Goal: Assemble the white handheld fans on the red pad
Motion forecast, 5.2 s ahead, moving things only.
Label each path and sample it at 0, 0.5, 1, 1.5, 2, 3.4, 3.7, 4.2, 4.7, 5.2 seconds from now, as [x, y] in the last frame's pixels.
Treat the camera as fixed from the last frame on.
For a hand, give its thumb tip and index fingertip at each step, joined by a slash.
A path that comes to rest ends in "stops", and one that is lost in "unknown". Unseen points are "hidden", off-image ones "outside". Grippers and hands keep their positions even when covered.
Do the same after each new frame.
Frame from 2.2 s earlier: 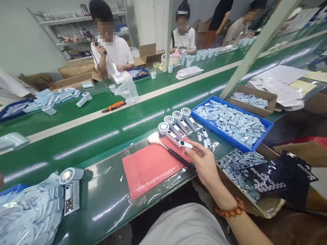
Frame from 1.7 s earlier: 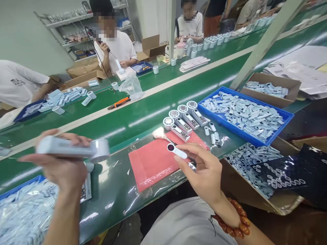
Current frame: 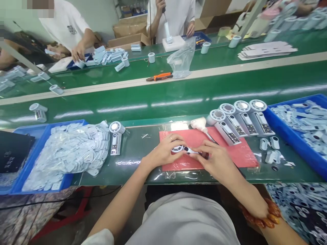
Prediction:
white handheld fan body: [185, 150] [189, 152] [194, 155] [193, 153] [195, 151] [193, 149] [192, 151] [193, 156] [190, 156] [190, 156]
small white cover plate with black dot: [190, 151] [191, 152] [198, 156] [196, 151] [197, 150] hidden [193, 150] [194, 159] hidden hidden
left hand: [186, 152]/[189, 148] [190, 154]/[193, 150] [196, 155]/[193, 154] [197, 154]/[196, 150] [200, 155]/[202, 149] [193, 150]/[196, 153] [190, 152]/[195, 150] [191, 163]/[193, 148] stops
right hand: [191, 152]/[190, 153] [194, 153]/[193, 151] [194, 153]/[198, 156] [200, 150]/[200, 153] [203, 152]/[201, 151] [202, 152]/[205, 155] [198, 157]/[199, 151] [199, 163]/[195, 150] [199, 160]/[192, 149] [197, 161]/[191, 148]

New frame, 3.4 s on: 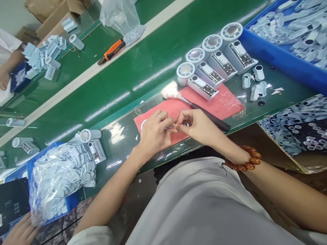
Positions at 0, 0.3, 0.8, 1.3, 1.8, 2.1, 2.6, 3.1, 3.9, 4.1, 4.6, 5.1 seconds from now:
white handheld fan body: [166, 127] [166, 130] [170, 134] [168, 135] [168, 134] [167, 134] [161, 128] [153, 118] [145, 123] [124, 124] [97, 138] [94, 140]
small white cover plate with black dot: hidden [166, 129] [172, 137] hidden hidden hidden [169, 132] [156, 123] [149, 130] [127, 132] [100, 143] [96, 144]
left hand: [168, 127]/[172, 129] [164, 131]/[168, 128] [171, 142]/[168, 125] [171, 139]/[168, 127] [171, 139]/[168, 126] [171, 138]/[169, 127] [155, 132]/[145, 113] [157, 127]/[146, 110] [159, 127]/[151, 117] [135, 131]/[122, 121] [107, 143]/[96, 137] [103, 146]/[88, 140]
right hand: [174, 127]/[179, 128] [174, 133]/[172, 127] [178, 138]/[169, 127] [178, 134]/[169, 126] [175, 137]/[167, 125] [177, 134]/[168, 126] [172, 133]/[166, 119] [160, 133]/[157, 115] [161, 142]/[154, 121] [157, 149]/[147, 136] [159, 147]/[151, 147] [157, 148]/[151, 147]

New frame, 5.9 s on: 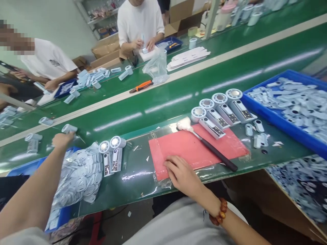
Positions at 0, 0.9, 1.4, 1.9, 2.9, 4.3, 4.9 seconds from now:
white handheld fan body: hidden [184, 143] [185, 150] [183, 150] [182, 154] [191, 163] [186, 167]
small white cover plate with black dot: hidden hidden hidden hidden [186, 153] [197, 161] [188, 171]
right hand: [171, 169]/[163, 168] [185, 155]/[184, 148] [304, 104]/[290, 105] outside [187, 153]/[184, 154] [194, 164]/[189, 154] [190, 174]/[187, 158]

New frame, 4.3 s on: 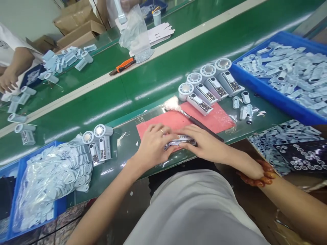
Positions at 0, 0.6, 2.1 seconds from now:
white handheld fan body: [177, 142] [176, 147] [174, 134]
small white cover plate with black dot: [183, 139] [179, 151] [180, 141]
left hand: [179, 144]/[177, 138] [174, 153]/[172, 140] [160, 144]/[145, 128]
right hand: [180, 142]/[175, 134] [177, 152]/[174, 138] [175, 149]/[173, 131]

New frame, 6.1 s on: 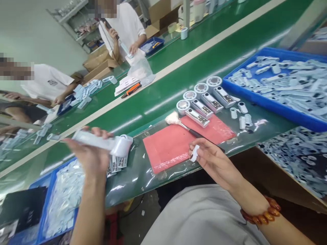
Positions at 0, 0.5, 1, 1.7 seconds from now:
white handheld fan body: [101, 142] hidden [153, 156] [153, 161]
small white cover plate with black dot: [195, 153] [187, 151] [193, 151] [171, 154]
left hand: [56, 138]/[88, 132] [151, 152]/[146, 137] [171, 154]/[179, 145] [168, 158]/[163, 148]
right hand: [197, 149]/[193, 145] [187, 154]/[189, 156] [192, 153]/[189, 147] [171, 154]/[169, 155]

